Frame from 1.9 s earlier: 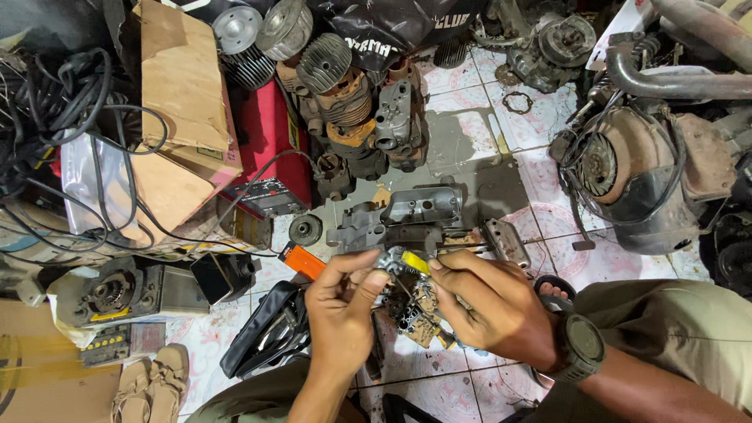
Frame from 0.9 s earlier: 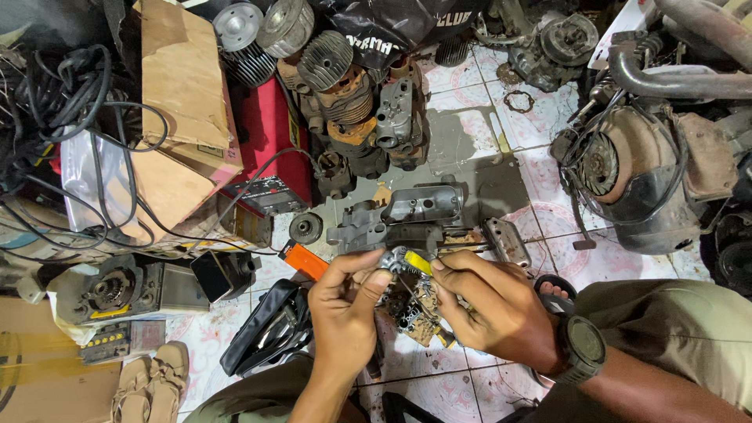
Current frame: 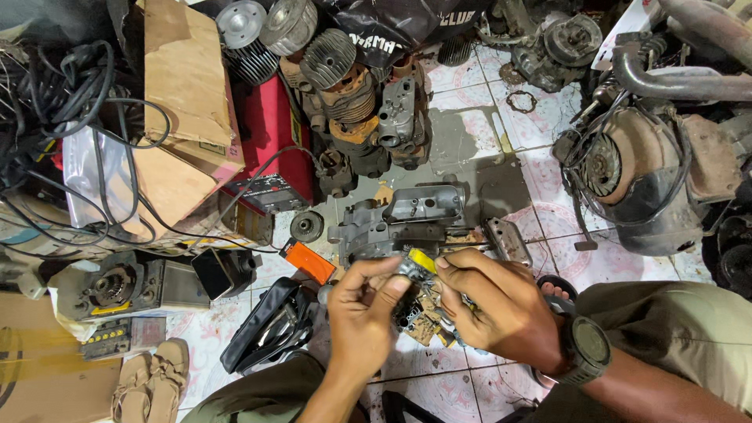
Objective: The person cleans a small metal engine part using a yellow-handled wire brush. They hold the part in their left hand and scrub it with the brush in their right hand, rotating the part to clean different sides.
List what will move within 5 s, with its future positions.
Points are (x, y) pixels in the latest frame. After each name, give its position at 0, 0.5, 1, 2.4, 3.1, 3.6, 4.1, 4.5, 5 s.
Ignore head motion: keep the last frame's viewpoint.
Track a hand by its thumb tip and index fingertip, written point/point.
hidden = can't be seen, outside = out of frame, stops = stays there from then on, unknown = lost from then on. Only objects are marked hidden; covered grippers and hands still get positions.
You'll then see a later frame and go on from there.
small silver metal engine part: (411, 268) (396, 260) (413, 269) (414, 271) (414, 272) (402, 264) (410, 267) (416, 271) (401, 263)
left hand: (407, 280)/(403, 264) (388, 272)/(384, 255) (407, 281)/(403, 264) (406, 281)/(403, 264) (407, 281)/(403, 264) (397, 275)/(394, 258) (403, 280)/(401, 263) (410, 283)/(405, 264) (396, 275)/(391, 255)

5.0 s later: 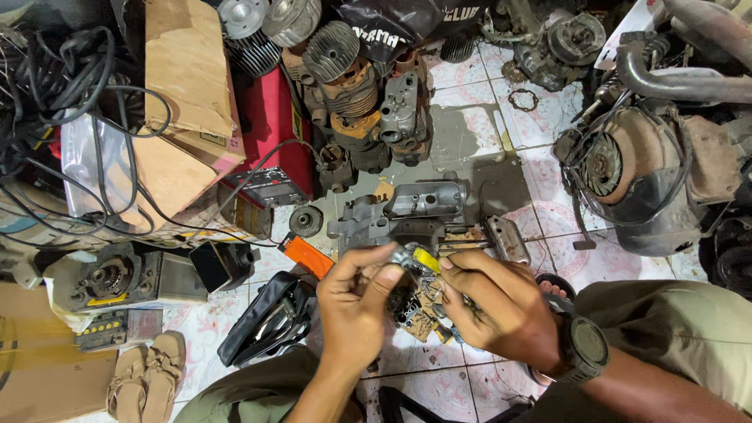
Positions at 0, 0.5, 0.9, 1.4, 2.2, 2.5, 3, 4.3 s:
left hand: (399, 269)/(394, 249) (405, 271)/(401, 254) (411, 276)/(408, 259) (402, 270)/(398, 251) (400, 269)/(397, 250) (398, 268)/(392, 248) (407, 273)/(403, 254) (408, 272)/(405, 256)

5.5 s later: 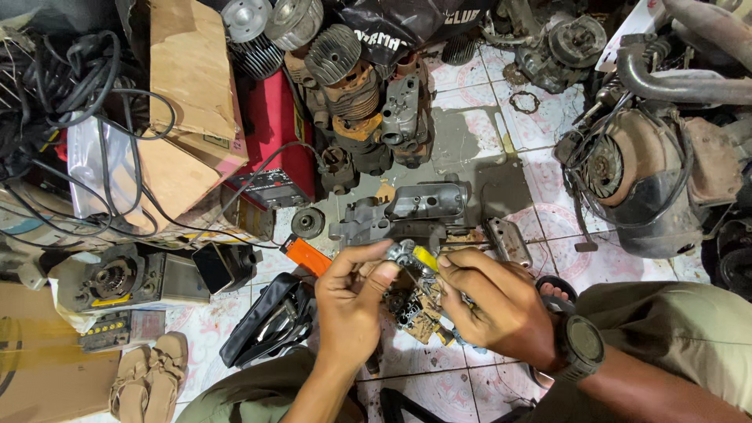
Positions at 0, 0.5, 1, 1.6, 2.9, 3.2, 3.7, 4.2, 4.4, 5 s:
small silver metal engine part: (401, 254) (415, 263) (403, 256) (413, 261) (407, 255) (408, 255) (407, 257) (405, 259) stops
yellow-handled wire brush: (428, 258) (429, 257) (429, 259) (448, 234) (434, 256) (441, 249) (430, 251) (426, 255) (426, 254) (425, 261)
left hand: (394, 266)/(390, 248) (407, 275)/(405, 258) (395, 268)/(393, 250) (406, 273)/(404, 255) (403, 268)/(406, 237) (400, 268)/(406, 239) (399, 268)/(394, 242) (398, 269)/(382, 252) (397, 268)/(380, 256) (394, 269)/(377, 268)
right hand: (446, 281)/(447, 277) (450, 280)/(446, 269) (446, 280)/(444, 273) (461, 254)/(462, 247) (453, 261)/(447, 250) (458, 264)/(455, 246) (454, 265)/(441, 250) (453, 267)/(440, 251) (456, 265)/(441, 253) (451, 271)/(442, 263)

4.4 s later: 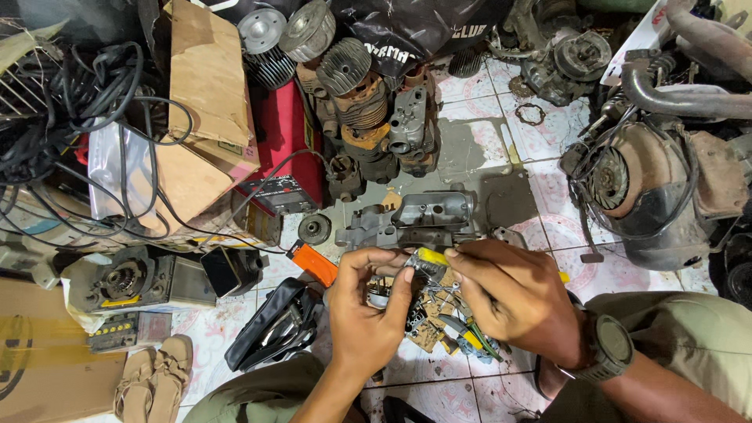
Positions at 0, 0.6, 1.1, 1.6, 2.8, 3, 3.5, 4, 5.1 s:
yellow-handled wire brush: (436, 257) (435, 264) (448, 254) (443, 261) (445, 265) (445, 266) (448, 266) (448, 265) (454, 253)
left hand: (407, 271)/(391, 259) (404, 271)/(387, 270) (404, 276)/(389, 261) (405, 276)/(393, 260) (410, 274)/(409, 250) (408, 273)/(407, 252) (412, 273)/(413, 255) (410, 274)/(411, 253) (407, 278)/(407, 256)
right hand: (464, 269)/(451, 257) (460, 274)/(451, 267) (468, 265)/(462, 250) (463, 265)/(452, 251) (465, 269)/(456, 262) (467, 270)/(457, 262) (468, 267)/(462, 261) (467, 266)/(463, 262) (477, 253)/(470, 251)

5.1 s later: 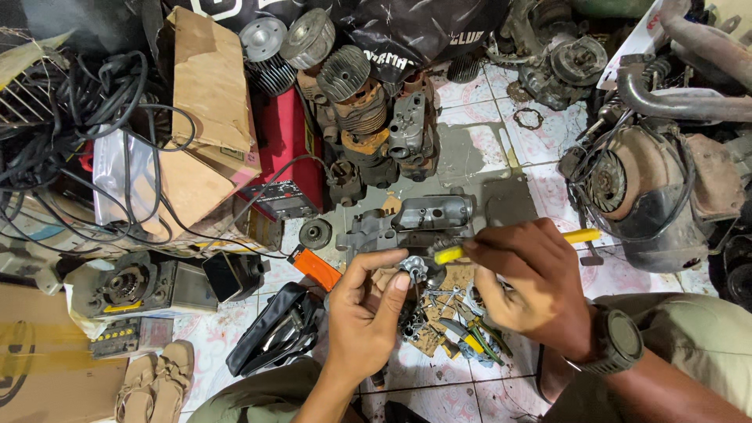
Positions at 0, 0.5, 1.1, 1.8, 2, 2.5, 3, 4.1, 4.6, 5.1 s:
small silver metal engine part: (414, 268) (414, 267) (417, 268) (418, 270) (420, 273) (419, 271) (426, 271) (426, 271) (427, 279) (430, 279)
yellow-handled wire brush: (451, 255) (448, 259) (453, 251) (451, 262) (448, 265) (447, 265) (475, 242) (462, 254) (469, 260) (467, 265)
left hand: (405, 280)/(406, 259) (410, 281)/(408, 255) (410, 282)/(405, 249) (415, 283)/(410, 262) (418, 283)/(411, 264) (418, 282)/(406, 265) (417, 280)/(415, 259) (432, 290)/(430, 270) (440, 299)/(422, 261) (428, 296)/(432, 249)
right hand: (474, 255)/(466, 253) (471, 261)/(469, 264) (472, 253)/(470, 245) (468, 266)/(464, 254) (469, 267)/(462, 256) (484, 268)/(465, 257) (489, 249)/(491, 235) (472, 269)/(467, 258) (477, 274)/(471, 255) (475, 272)/(475, 262)

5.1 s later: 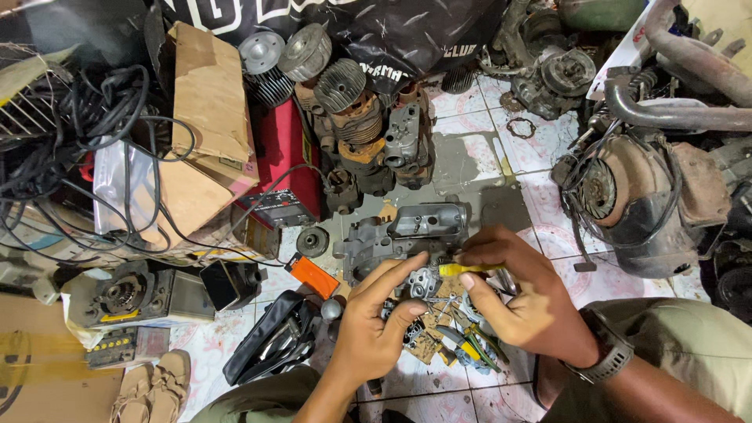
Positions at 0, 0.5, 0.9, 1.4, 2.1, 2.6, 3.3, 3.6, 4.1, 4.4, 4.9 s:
yellow-handled wire brush: (457, 269) (451, 264) (444, 278) (446, 273) (456, 261) (441, 287) (439, 290) (438, 292) (447, 275) (446, 274) (442, 286)
left hand: (420, 299)/(425, 255) (416, 298)/(415, 276) (419, 299)/(418, 277) (418, 300)/(417, 277) (420, 302)/(416, 278) (434, 307)/(422, 286) (428, 303)/(421, 282) (426, 301)/(421, 281) (426, 304)/(418, 281) (426, 304)/(416, 281) (431, 305)/(423, 282)
right hand: (465, 276)/(465, 266) (472, 269)/(464, 257) (469, 275)/(455, 269) (467, 276)/(453, 264) (481, 265)/(471, 254) (462, 283)/(445, 274) (466, 283)/(448, 277) (465, 285)/(444, 277) (469, 272)/(460, 269) (466, 272)/(462, 274) (466, 278)/(456, 281)

